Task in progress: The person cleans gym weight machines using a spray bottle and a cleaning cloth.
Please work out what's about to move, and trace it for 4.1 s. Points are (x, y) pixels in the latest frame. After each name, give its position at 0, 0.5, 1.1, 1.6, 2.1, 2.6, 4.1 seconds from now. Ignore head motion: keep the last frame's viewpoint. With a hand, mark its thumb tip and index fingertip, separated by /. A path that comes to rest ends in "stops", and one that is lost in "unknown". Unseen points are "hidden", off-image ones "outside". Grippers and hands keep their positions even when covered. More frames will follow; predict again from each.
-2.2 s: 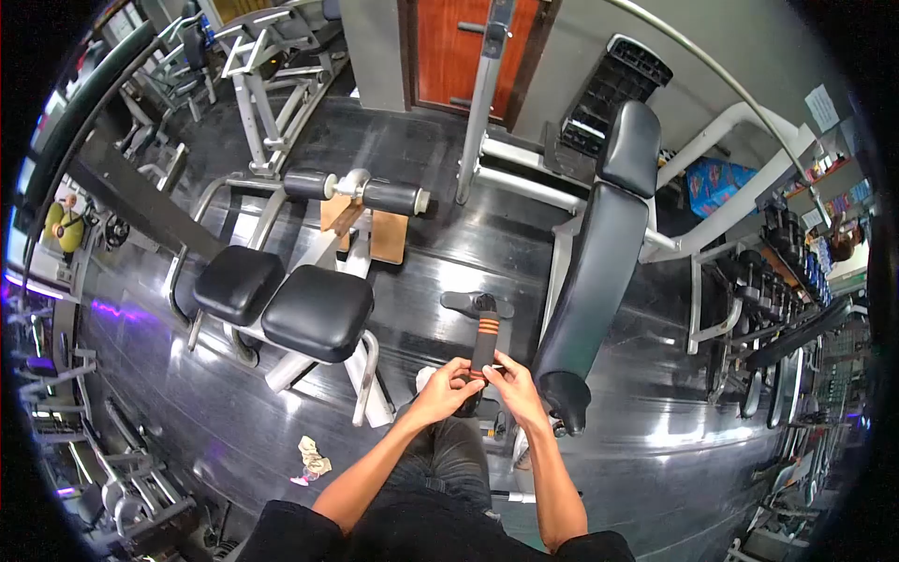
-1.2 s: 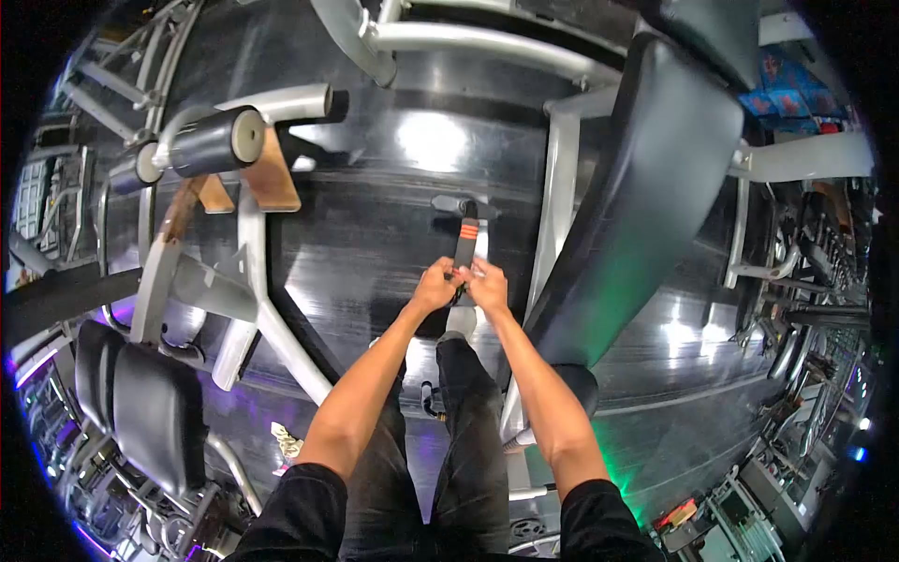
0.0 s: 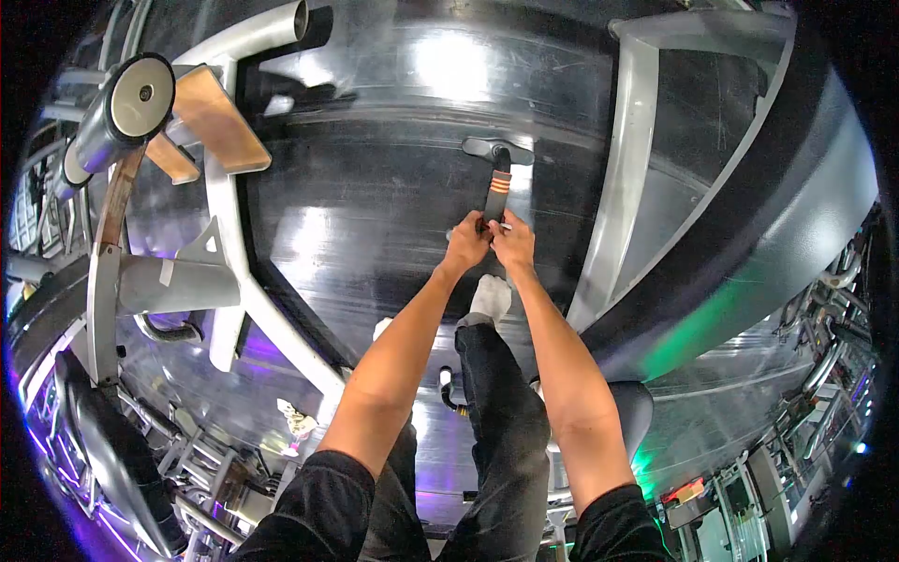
black push-up bar with yellow stripes: (455, 405) (455, 405) (455, 405) (455, 405) (455, 405) (473, 413) outside
left hand: (490, 229)/(485, 218) (476, 245)/(472, 225) (376, 495)/(366, 447) (342, 555)/(343, 525) (387, 535)/(393, 520) (447, 440)/(448, 431) outside
right hand: (494, 221)/(500, 205) (495, 230)/(515, 210) (542, 437)/(542, 416) outside/(462, 543) (485, 552)/(489, 537) (497, 438)/(501, 426) outside

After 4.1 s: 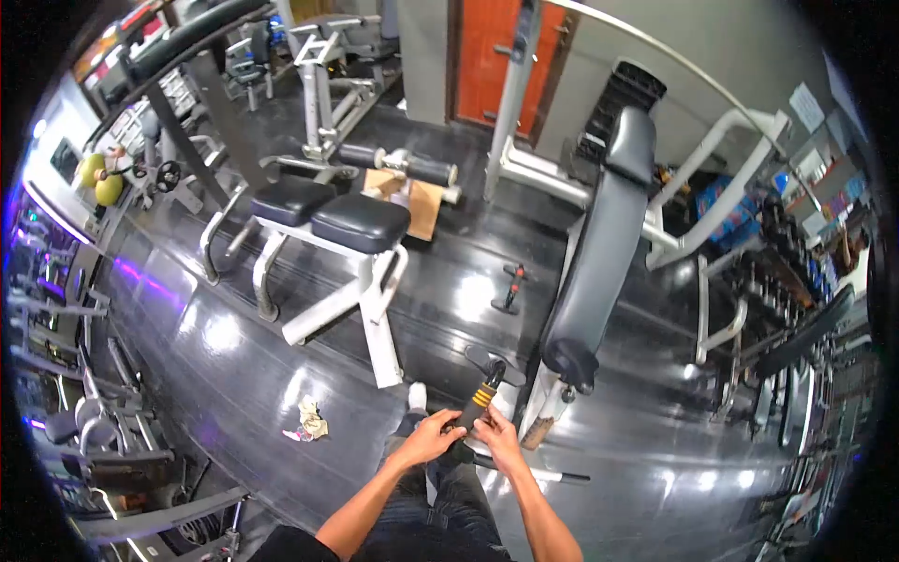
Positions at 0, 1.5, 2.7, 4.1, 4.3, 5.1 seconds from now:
black push-up bar with yellow stripes: (476, 405) (284, 227) (316, 217) (310, 213) (307, 210) (289, 211)
left hand: (465, 430)/(461, 415) (261, 243)/(264, 232) (299, 227)/(301, 221) (299, 225)/(300, 213) (287, 223)/(287, 212) (201, 401)/(202, 394)
right hand: (476, 422)/(481, 402) (259, 231)/(278, 212) (300, 219)/(313, 210) (298, 215)/(305, 211) (306, 212)/(318, 203) (224, 330)/(225, 329)

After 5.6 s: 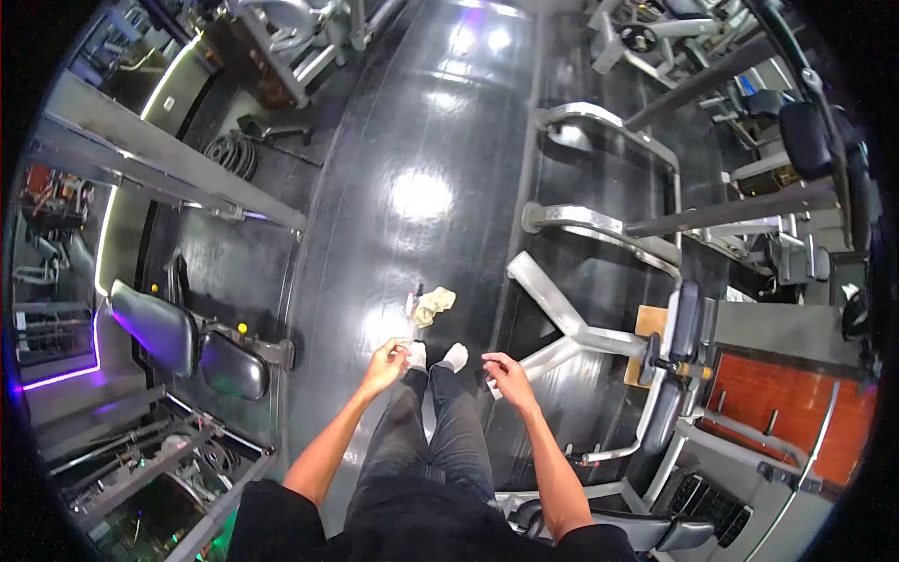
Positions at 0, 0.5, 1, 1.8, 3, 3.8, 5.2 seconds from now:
pale yellow cleaning cloth: (434, 303) (434, 303) (434, 303) (422, 323) (590, 357) (632, 387) (681, 424)
pink and white spray bottle: (412, 302) (412, 302) (409, 304) (426, 281) (603, 421) (674, 435) (707, 363)
left hand: (403, 353)/(408, 341) (418, 343)/(418, 335) (431, 337)/(431, 332) (415, 318)/(413, 315) (569, 443)/(599, 401) (669, 443)/(680, 429) (708, 375)/(709, 371)
right hand: (488, 364)/(482, 358) (432, 323)/(431, 314) (409, 314)/(408, 295) (421, 289)/(433, 270) (579, 429)/(608, 406) (643, 415)/(636, 402) (697, 442)/(698, 423)

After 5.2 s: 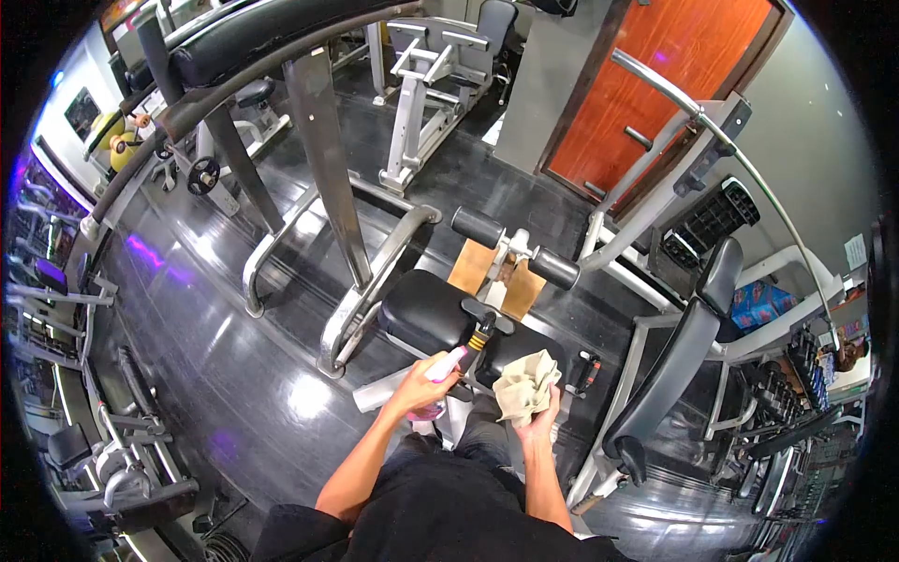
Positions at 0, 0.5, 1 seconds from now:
pale yellow cleaning cloth: (525, 386) (524, 305) (503, 294)
pink and white spray bottle: (434, 385) (436, 335) (440, 335)
left hand: (457, 375)/(456, 369) (460, 320)/(461, 317) (463, 318)/(466, 308)
right hand: (553, 382)/(535, 368) (531, 305)/(528, 291) (508, 292)/(503, 282)

